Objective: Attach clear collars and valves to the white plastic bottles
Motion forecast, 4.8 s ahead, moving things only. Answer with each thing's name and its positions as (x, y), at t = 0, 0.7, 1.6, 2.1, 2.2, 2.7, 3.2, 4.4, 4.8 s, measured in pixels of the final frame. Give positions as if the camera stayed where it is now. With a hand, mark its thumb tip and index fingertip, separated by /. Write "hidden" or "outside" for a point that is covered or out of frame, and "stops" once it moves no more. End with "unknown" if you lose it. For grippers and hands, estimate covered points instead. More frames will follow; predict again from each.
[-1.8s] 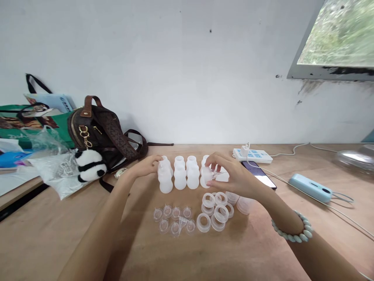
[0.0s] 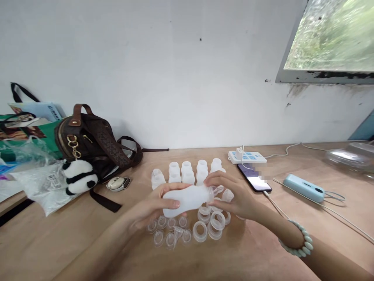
clear collar with valve: (210, 193) (203, 197) (207, 195) (209, 196) (209, 197) (209, 201) (206, 197) (207, 188) (202, 184)
white plastic bottle: (186, 200) (185, 206) (188, 207) (189, 207) (189, 209) (195, 215) (190, 210) (188, 204) (185, 197)
left hand: (185, 204)/(192, 188) (187, 204)/(190, 196) (192, 211)/(193, 196) (194, 216)/(194, 197) (192, 206)/(195, 198) (191, 229)/(202, 209) (195, 223)/(198, 200) (190, 214)/(193, 194) (186, 203)/(188, 187)
right hand: (208, 203)/(205, 189) (208, 212)/(203, 194) (208, 207)/(206, 194) (218, 192)/(204, 190) (212, 217)/(204, 194) (210, 194)/(206, 198) (211, 208)/(202, 189) (222, 182)/(224, 181) (229, 189)/(232, 186)

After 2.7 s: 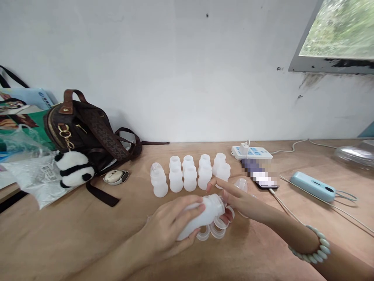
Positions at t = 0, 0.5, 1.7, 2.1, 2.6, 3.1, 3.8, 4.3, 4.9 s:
clear collar with valve: (219, 205) (217, 202) (221, 191) (212, 185) (222, 192) (223, 203) (227, 212) (136, 191) (154, 179)
white plastic bottle: (198, 215) (193, 211) (193, 205) (188, 196) (190, 204) (192, 212) (200, 222) (153, 197) (157, 188)
clear dome cap: hidden hidden hidden (242, 184) (230, 190) (235, 200) (238, 211) (131, 189) (153, 175)
left hand: (193, 230)/(206, 209) (198, 224)/(201, 199) (193, 214)/(196, 192) (188, 201)/(191, 184) (191, 212)/(193, 192) (194, 221)/(197, 196) (204, 237)/(209, 204) (158, 204)/(156, 188) (159, 193)/(155, 188)
right hand: (216, 192)/(210, 196) (217, 209)/(206, 187) (228, 179)/(230, 178) (235, 186)/(238, 183) (225, 203)/(220, 186) (224, 218)/(217, 194) (217, 233)/(211, 206) (226, 200)/(219, 176) (221, 201)/(215, 186)

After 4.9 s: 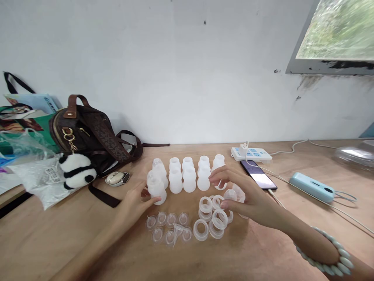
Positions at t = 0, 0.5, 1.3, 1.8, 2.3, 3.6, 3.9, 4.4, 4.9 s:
clear collar with valve: (154, 180) (160, 168) stops
white plastic bottle: (157, 189) (158, 186) (160, 181) stops
clear dome cap: (153, 176) (159, 164) stops
white plastic bottle: (176, 180) (176, 180) (176, 180) (176, 180) (176, 180) (176, 180) (176, 180) (176, 179) (185, 198)
clear screw collar: (206, 205) (206, 205) (204, 202) (203, 198) (198, 199) (197, 217) (201, 217) (204, 213) (207, 198)
clear silicone valve: (151, 222) (151, 222) (150, 214) (194, 195) (200, 201) (206, 217) (208, 217) (212, 212) (215, 198)
right hand: (217, 201)/(212, 186) (215, 198)/(212, 189) (201, 207)/(201, 203) (208, 208)/(202, 189) (202, 213)/(201, 196) (211, 216)/(221, 225) (201, 229)/(197, 203) (204, 225)/(202, 204) (206, 210)/(207, 191)

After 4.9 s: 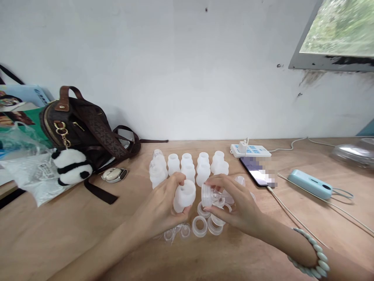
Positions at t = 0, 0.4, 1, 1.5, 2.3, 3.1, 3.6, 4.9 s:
white plastic bottle: (184, 196) (184, 198) (184, 202) (181, 205) (189, 203) (188, 205) (194, 209) (191, 197)
clear screw collar: (207, 195) (209, 192) (211, 196) (210, 196) (214, 199) (214, 200) (217, 205) (211, 189)
clear silicone valve: (216, 196) (217, 192) (220, 196) (218, 196) (221, 197) (222, 198) (225, 205) (218, 186)
left hand: (186, 203)/(187, 188) (191, 204)/(196, 187) (191, 199)/(190, 191) (189, 191)/(188, 193) (197, 210)/(195, 195) (196, 209)/(194, 194) (201, 223)/(202, 195) (193, 205)/(193, 183)
right hand: (205, 207)/(206, 188) (210, 199)/(205, 186) (210, 208)/(207, 186) (213, 202)/(204, 190) (210, 203)/(212, 197) (212, 200)/(205, 193) (210, 216)/(211, 200) (230, 192)/(235, 194)

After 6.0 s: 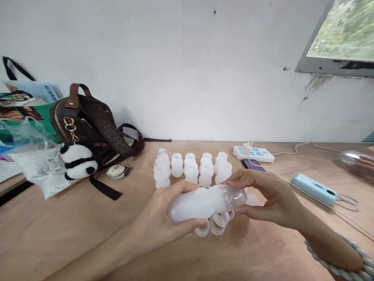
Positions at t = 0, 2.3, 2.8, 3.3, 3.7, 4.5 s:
white plastic bottle: (196, 205) (179, 175) stops
clear screw collar: (222, 198) (178, 164) stops
clear silicone valve: (233, 197) (178, 159) stops
clear dome cap: (236, 197) (178, 160) stops
clear screw collar: (202, 228) (202, 228) (202, 228) (202, 226) (207, 205) (204, 203)
clear silicone valve: hidden hidden (173, 214) (173, 213) (180, 207) (203, 204)
left hand: (204, 220)/(200, 193) (175, 202)/(190, 195) (160, 207)/(173, 211) (168, 211)/(175, 214) (177, 204)/(180, 207) (205, 222)/(207, 201)
right hand: (234, 208)/(231, 192) (221, 188)/(220, 190) (214, 203)/(212, 209) (204, 240)/(204, 221) (210, 214)/(204, 201) (206, 212)/(199, 199)

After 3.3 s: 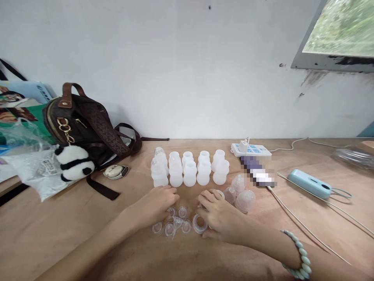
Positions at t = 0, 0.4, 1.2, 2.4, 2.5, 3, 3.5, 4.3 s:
clear screw collar: (200, 223) (203, 203) (200, 201) (198, 210) (197, 210) (195, 205) (202, 203) (207, 196)
clear silicone valve: (171, 212) (177, 205) (200, 202) (205, 212) (206, 212) (205, 207) (211, 204) (217, 196)
left hand: (166, 210)/(173, 213) (175, 203)/(178, 205) (202, 219)/(204, 199) (209, 224)/(203, 206) (208, 227)/(203, 207) (206, 223)/(200, 203) (200, 204)/(202, 192) (169, 151)/(174, 148)
right hand: (203, 237)/(202, 218) (208, 211)/(201, 199) (203, 209)/(196, 196) (207, 213)/(219, 221) (207, 215)/(222, 223) (208, 214)/(217, 215) (205, 212)/(202, 197) (208, 204)/(206, 190)

